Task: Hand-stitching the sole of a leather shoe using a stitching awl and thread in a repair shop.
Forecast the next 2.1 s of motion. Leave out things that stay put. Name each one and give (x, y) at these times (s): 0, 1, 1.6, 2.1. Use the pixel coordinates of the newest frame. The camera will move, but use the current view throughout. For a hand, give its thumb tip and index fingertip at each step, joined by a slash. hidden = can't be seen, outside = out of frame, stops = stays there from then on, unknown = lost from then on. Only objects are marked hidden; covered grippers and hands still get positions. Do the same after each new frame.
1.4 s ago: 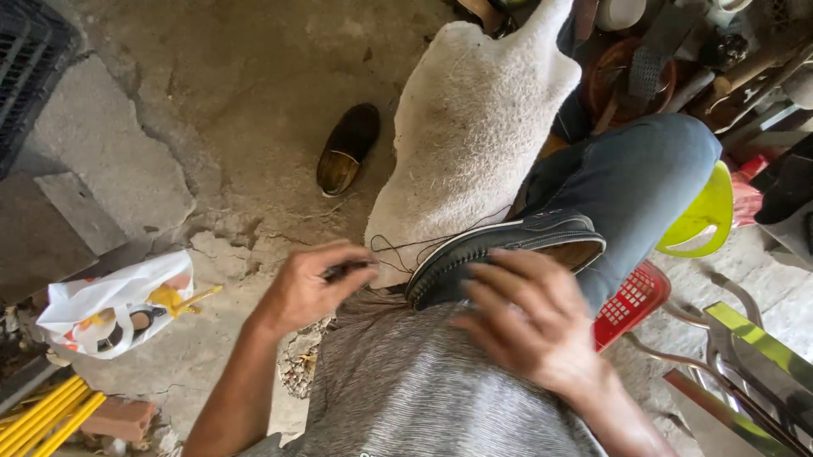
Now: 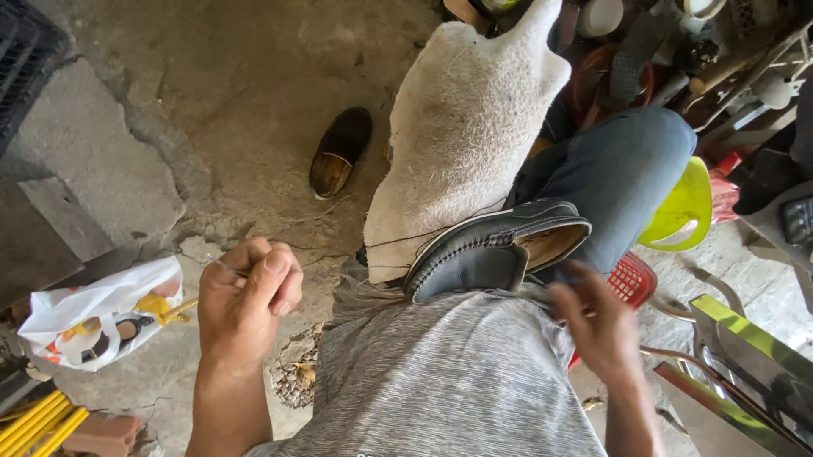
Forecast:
black leather loafer with stitched toe: (495, 251) (495, 251) (532, 252) (604, 303)
stitching awl: (239, 270) (376, 268) (406, 307) (576, 392)
black stitching thread: (394, 241) (440, 231) stops
left hand: (283, 257)/(273, 295) (410, 267)/(413, 259) (436, 293)/(421, 298) (608, 337)/(638, 313)
right hand: (553, 295)/(561, 268) (636, 249)/(666, 209) (432, 322)/(454, 254) (548, 383)/(704, 310)

